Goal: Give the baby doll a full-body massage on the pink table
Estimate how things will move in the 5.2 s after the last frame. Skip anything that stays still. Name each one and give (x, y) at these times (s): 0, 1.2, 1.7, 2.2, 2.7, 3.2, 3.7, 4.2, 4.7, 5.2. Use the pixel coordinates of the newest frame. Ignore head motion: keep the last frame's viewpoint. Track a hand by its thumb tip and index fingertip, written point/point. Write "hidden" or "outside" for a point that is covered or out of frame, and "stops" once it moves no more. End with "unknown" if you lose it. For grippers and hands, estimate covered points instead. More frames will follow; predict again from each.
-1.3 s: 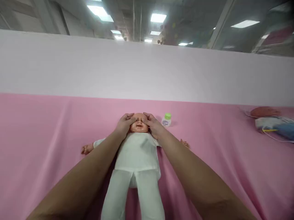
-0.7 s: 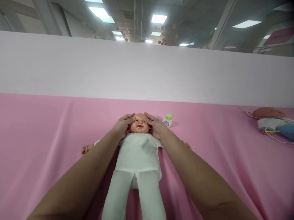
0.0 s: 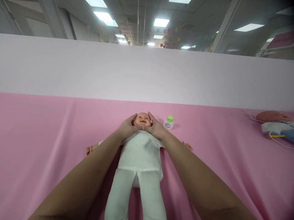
left hand: (143, 125)/(137, 114) (137, 121)/(135, 115) (142, 124)/(139, 117) (137, 120)/(136, 115) (137, 120)/(135, 115) (139, 124)/(135, 116) unknown

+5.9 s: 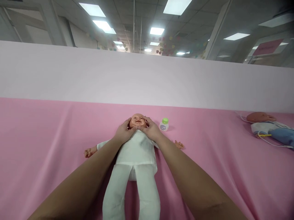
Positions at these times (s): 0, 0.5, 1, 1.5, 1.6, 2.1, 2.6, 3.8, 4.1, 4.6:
left hand: (137, 127)/(132, 118) (133, 122)/(131, 118) (137, 127)/(132, 119) (134, 123)/(130, 119) (133, 122)/(131, 118) (137, 126)/(131, 118) (135, 123)/(134, 118) (126, 138)/(125, 126) (108, 144)/(109, 135) (130, 132)/(130, 128)
right hand: (138, 128)/(141, 116) (144, 121)/(142, 116) (136, 128)/(142, 116) (141, 125)/(141, 116) (142, 124)/(141, 116) (136, 127)/(141, 115) (141, 124)/(141, 116) (146, 134)/(146, 125) (162, 141)/(161, 133) (168, 128)/(167, 124)

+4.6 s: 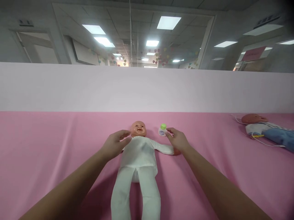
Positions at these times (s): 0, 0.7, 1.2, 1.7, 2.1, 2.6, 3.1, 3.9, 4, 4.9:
left hand: (132, 138)/(132, 134) (158, 122)/(167, 130) (141, 119)/(149, 126) (122, 134)/(135, 136) (116, 135)/(131, 134) (117, 135)/(132, 135) (124, 136)/(138, 138) (135, 146)/(138, 139) (137, 153)/(138, 142) (135, 163)/(139, 150)
right hand: (167, 133)/(166, 129) (165, 135)/(163, 124) (159, 137)/(157, 125) (126, 174)/(126, 146) (119, 199)/(118, 157) (126, 181)/(127, 150) (124, 184)/(126, 149) (138, 168)/(135, 150) (143, 175)/(136, 157) (149, 155)/(148, 144)

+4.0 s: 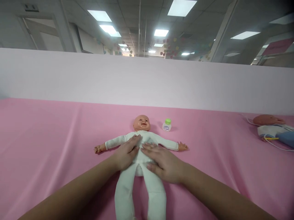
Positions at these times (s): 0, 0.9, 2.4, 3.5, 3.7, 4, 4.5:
left hand: (140, 146)/(141, 135) (138, 155)/(142, 143) (134, 141)/(135, 132) (151, 170)/(155, 152) (145, 150)/(148, 140) (135, 138)/(134, 131) (135, 139)/(135, 132)
right hand: (145, 167)/(139, 150) (151, 148)/(151, 138) (139, 166)/(137, 141) (152, 151)/(149, 133) (150, 152)/(148, 133) (151, 152)/(147, 136) (140, 178)/(131, 155)

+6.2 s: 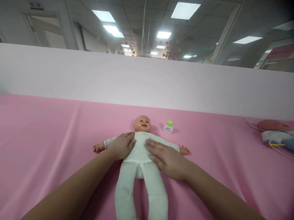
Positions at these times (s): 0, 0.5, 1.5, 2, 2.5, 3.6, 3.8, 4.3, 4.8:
left hand: (136, 140)/(135, 134) (136, 141)/(136, 134) (114, 138)/(106, 136) (109, 130)/(107, 130) (109, 132)/(109, 130) (108, 131)/(107, 130) (108, 132)/(107, 129) (110, 130)/(107, 130) (108, 132)/(108, 130)
right hand: (150, 160)/(144, 146) (144, 150)/(144, 136) (180, 149)/(183, 146) (177, 135)/(175, 136) (174, 136)/(173, 138) (176, 137)/(176, 142) (177, 140)/(175, 140) (178, 138)/(178, 140) (179, 139)/(177, 138)

